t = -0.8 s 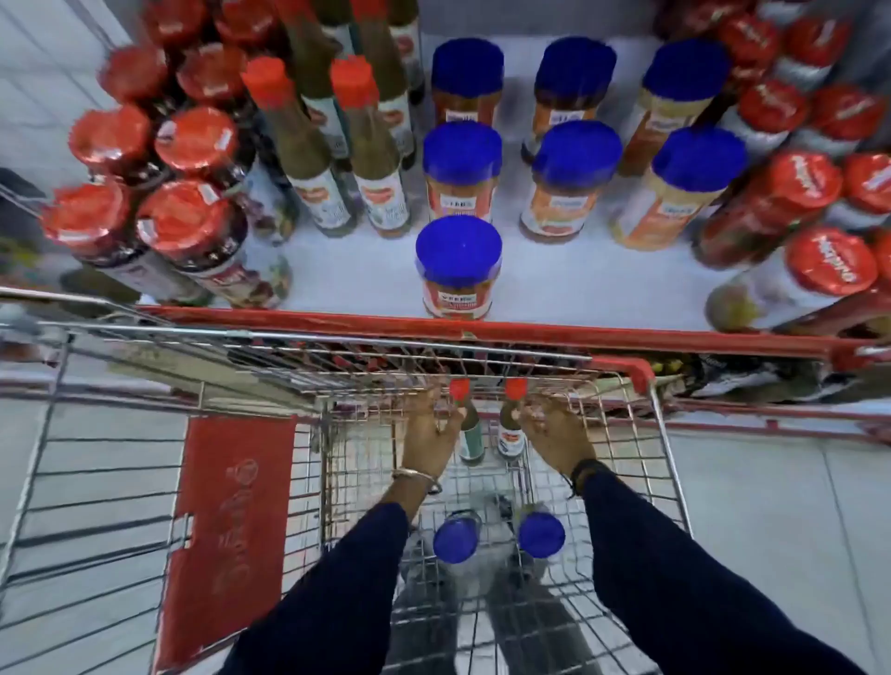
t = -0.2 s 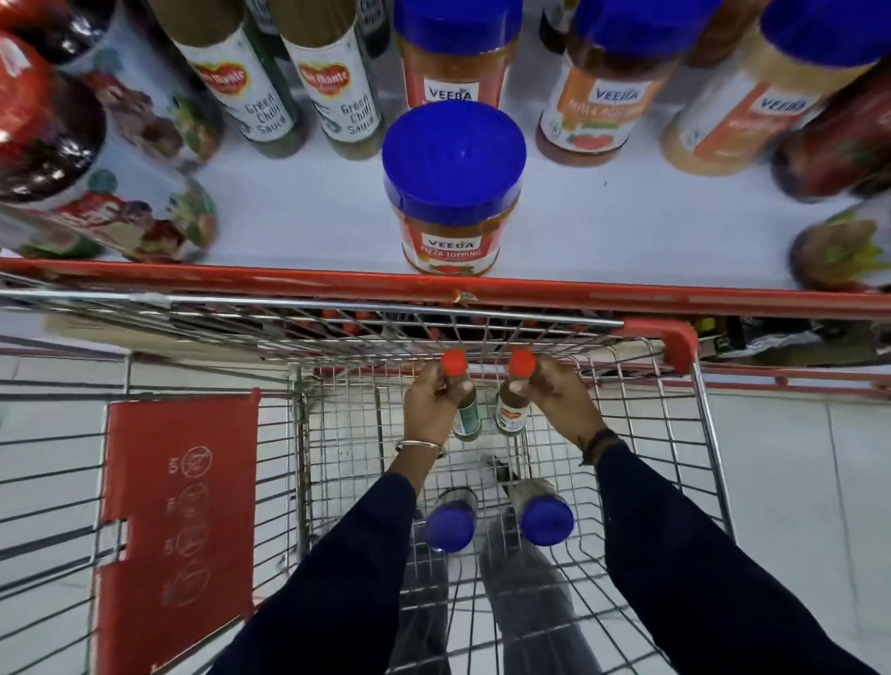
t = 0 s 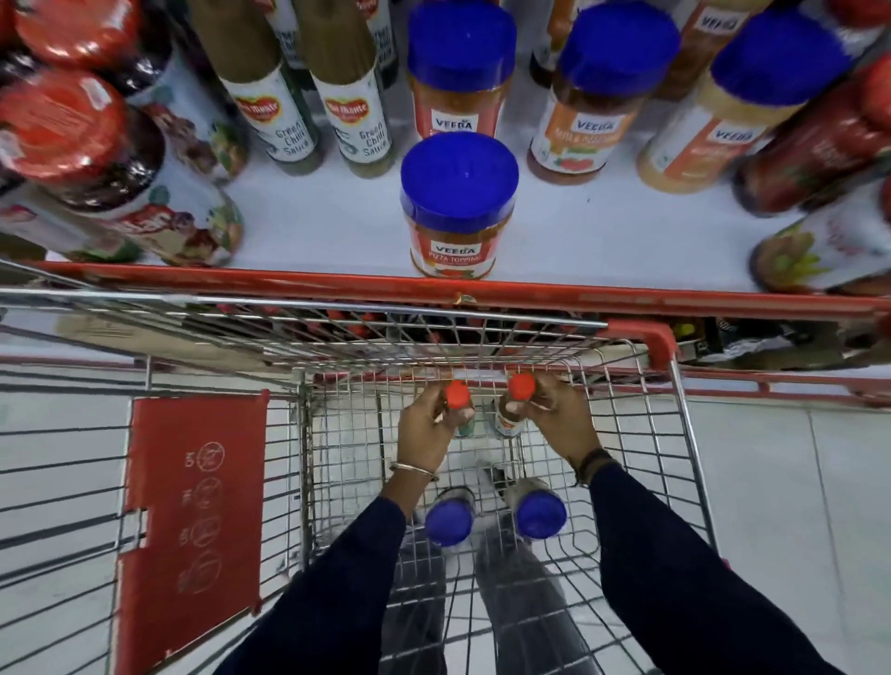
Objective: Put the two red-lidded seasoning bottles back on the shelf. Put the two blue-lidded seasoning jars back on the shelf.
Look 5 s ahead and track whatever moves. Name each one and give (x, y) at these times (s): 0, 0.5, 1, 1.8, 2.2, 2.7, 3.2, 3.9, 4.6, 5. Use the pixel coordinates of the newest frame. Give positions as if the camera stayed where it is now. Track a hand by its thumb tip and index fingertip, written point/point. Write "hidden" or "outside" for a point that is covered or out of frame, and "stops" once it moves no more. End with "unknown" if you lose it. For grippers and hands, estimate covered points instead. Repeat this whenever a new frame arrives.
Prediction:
red-capped green sauce bottle: (464, 412) (357, 420) (87, 160) (227, 184) stops
red-capped green sauce bottle: (512, 408) (476, 441) (277, 140) (326, 185) (333, 182) stops
blue-lidded jar with green label: (450, 516) (450, 516) (450, 516) (450, 516) (450, 516) (457, 517) (462, 504) (613, 361) (607, 222) (634, 214)
blue-lidded jar with orange label: (536, 509) (536, 509) (536, 509) (536, 509) (536, 509) (524, 512) (537, 508) (811, 365) (715, 222) (742, 222)
left hand: (474, 412)/(463, 394) (376, 422)/(352, 390) (67, 75)/outside (206, 139)/(153, 80) (333, 410)/(291, 351) (479, 559)/(445, 499) (458, 540)/(451, 491) (712, 441)/(667, 281) (642, 241)/(660, 117) (665, 223)/(674, 110)
right hand: (508, 409)/(512, 389) (453, 432)/(479, 397) (195, 36)/outside (249, 141)/(329, 106) (383, 391)/(409, 339) (521, 544)/(523, 480) (557, 535)/(545, 493) (848, 451)/(875, 322) (749, 250)/(749, 156) (755, 245)/(801, 117)

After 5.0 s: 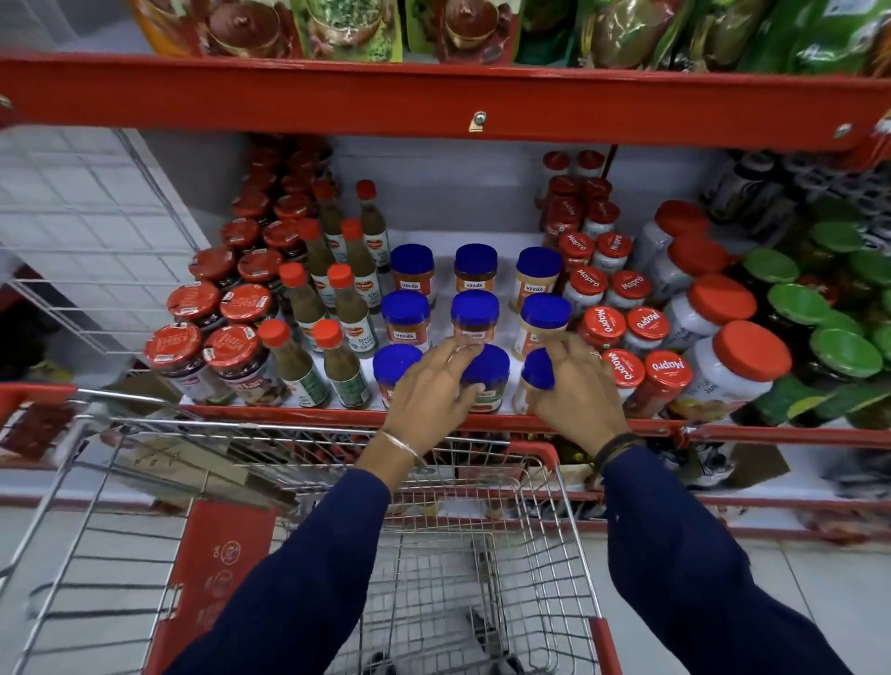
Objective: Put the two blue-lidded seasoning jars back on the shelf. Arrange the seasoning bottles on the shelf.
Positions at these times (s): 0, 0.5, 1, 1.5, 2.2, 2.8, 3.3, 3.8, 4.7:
left hand: (480, 381)/(477, 339) (289, 359)/(243, 309) (288, 359)/(282, 316) (287, 357)/(276, 324) (288, 358)/(280, 331) (287, 364)/(260, 324) (438, 417)/(444, 390) (431, 382)/(449, 373) (529, 378)/(529, 367)
right hand: (531, 390)/(539, 338) (321, 366)/(353, 328) (322, 357)/(338, 332) (318, 363)/(340, 337) (319, 359)/(328, 341) (325, 364)/(339, 340) (499, 400)/(503, 380) (511, 387)/(492, 370) (603, 393)/(567, 375)

